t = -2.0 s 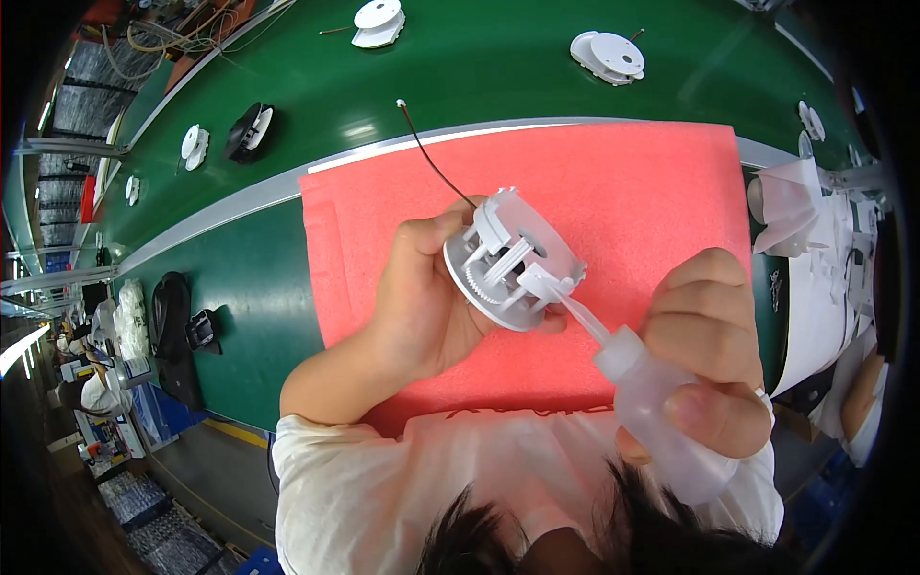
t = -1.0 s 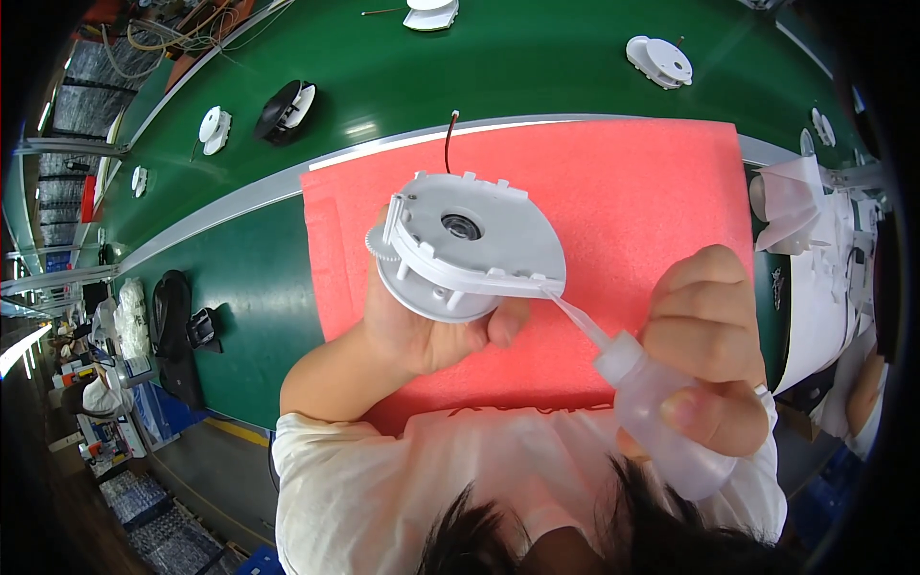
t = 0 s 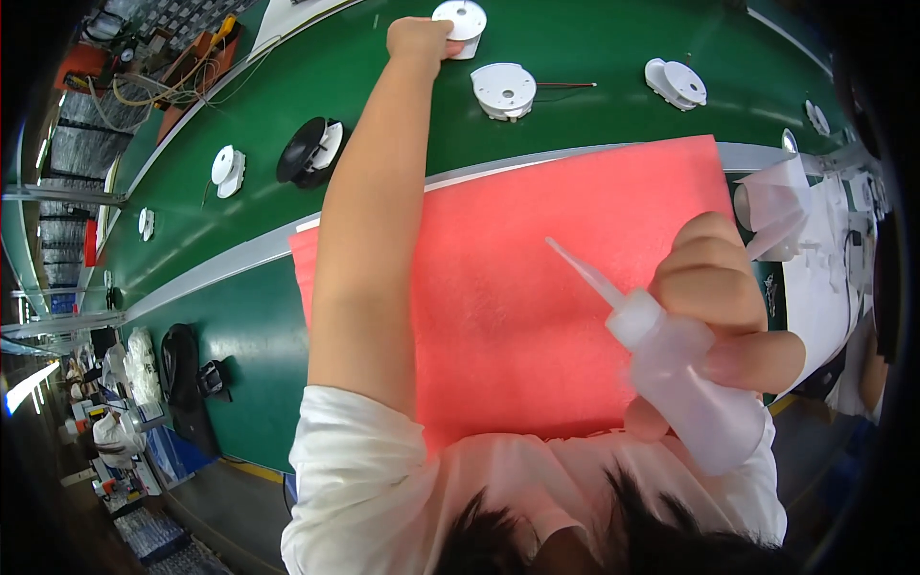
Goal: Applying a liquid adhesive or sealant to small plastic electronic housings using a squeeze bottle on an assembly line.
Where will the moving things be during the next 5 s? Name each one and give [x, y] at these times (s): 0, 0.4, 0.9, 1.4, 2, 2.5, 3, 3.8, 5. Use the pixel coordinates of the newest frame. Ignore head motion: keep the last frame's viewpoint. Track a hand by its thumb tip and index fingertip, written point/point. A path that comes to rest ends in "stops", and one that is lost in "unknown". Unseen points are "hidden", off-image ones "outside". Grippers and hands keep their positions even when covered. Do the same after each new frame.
translucent squeeze bottle: [687, 379] [651, 454] [616, 436] [607, 421] [590, 430] [590, 435] [596, 424] [582, 420] [638, 413]
white plastic housing with wire: [460, 27] [463, 224] [505, 323] [506, 317] [473, 317] [486, 327] [483, 316] [442, 305] [335, 157]
white plastic housing with wire: [227, 170] [227, 170] [227, 170] [227, 170] [227, 170] [227, 170] [227, 170] [227, 170] [445, 57]
left hand: [448, 21]/[440, 29] [453, 191]/[434, 181] [522, 349]/[528, 316] [516, 347]/[525, 314] [498, 358]/[456, 293] [449, 340]/[464, 272] [422, 291]/[475, 274] [377, 276]/[453, 262] [418, 63]/[418, 70]
right hand: [601, 433]/[705, 352] [603, 506]/[683, 451] [567, 475]/[623, 425] [559, 431]/[617, 405] [551, 440]/[598, 420] [552, 457]/[600, 433] [562, 459]/[608, 422] [552, 446]/[592, 420] [580, 447]/[645, 397]

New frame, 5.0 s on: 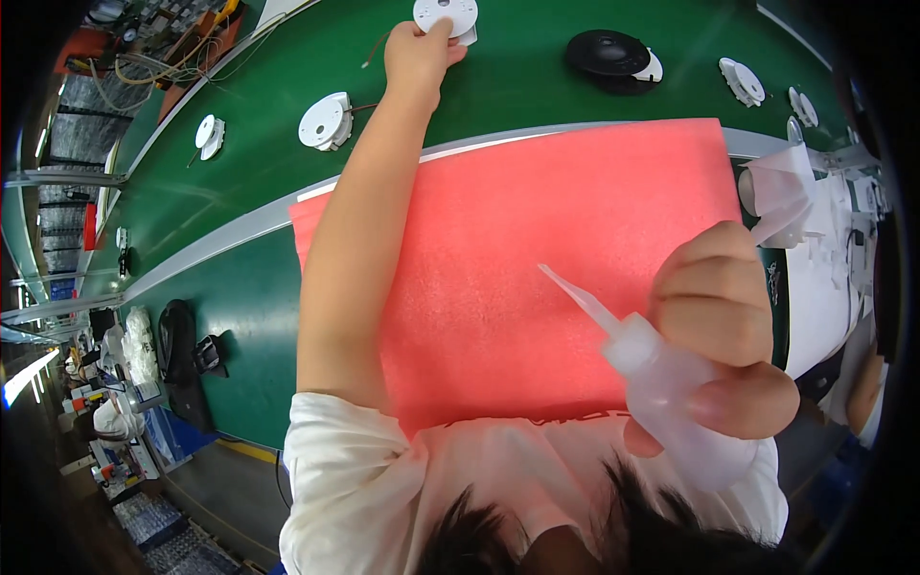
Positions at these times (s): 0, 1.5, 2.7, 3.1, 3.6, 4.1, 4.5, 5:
translucent squeeze bottle: [676, 400] [603, 421] [596, 427] [590, 426] [587, 424] [623, 418] [682, 415] [659, 422]
white plastic housing with wire: [446, 17] [481, 292] [452, 322] [436, 318] [425, 309] [415, 261] [451, 99] [472, 86]
white plastic housing with wire: [210, 137] [210, 137] [210, 137] [210, 137] [210, 137] [210, 137] [210, 137] [378, 28]
left hand: [416, 24]/[416, 34] [521, 340]/[495, 282] [382, 244]/[487, 245] [383, 238]/[473, 245] [361, 251]/[453, 243] [334, 211]/[421, 181] [468, 56]/[431, 47] [358, 19]/[360, 33]
right hand: [602, 441]/[688, 378] [563, 442]/[605, 425] [562, 456]/[604, 446] [560, 450]/[593, 446] [559, 444]/[590, 441] [576, 449]/[635, 427] [623, 461]/[706, 425] [582, 455]/[683, 437]

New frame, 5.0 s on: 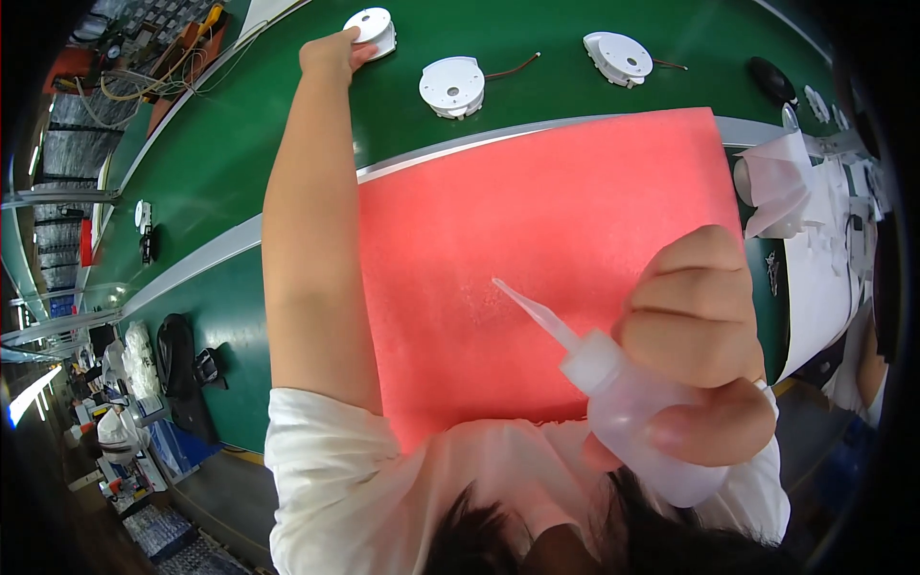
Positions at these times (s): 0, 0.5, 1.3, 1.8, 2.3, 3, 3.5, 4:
translucent squeeze bottle: [643, 414] [656, 419] [595, 378] [598, 386] [593, 388] [585, 388] [582, 398] [574, 399]
white plastic housing with wire: [372, 33] [393, 151] [479, 272] [459, 266] [449, 273] [462, 280] [445, 276] [421, 271]
left hand: [355, 24]/[358, 37] [376, 160]/[364, 139] [517, 317]/[501, 269] [502, 313]/[468, 257] [464, 310]/[433, 253] [393, 240]/[450, 226] [386, 234]/[462, 232] [343, 235]/[445, 213]
right hand: [567, 447]/[666, 429] [590, 455]/[671, 401] [548, 417]/[593, 362] [548, 361]/[593, 375] [544, 398]/[585, 381] [546, 421]/[593, 378] [548, 403]/[588, 399] [542, 398]/[580, 397]

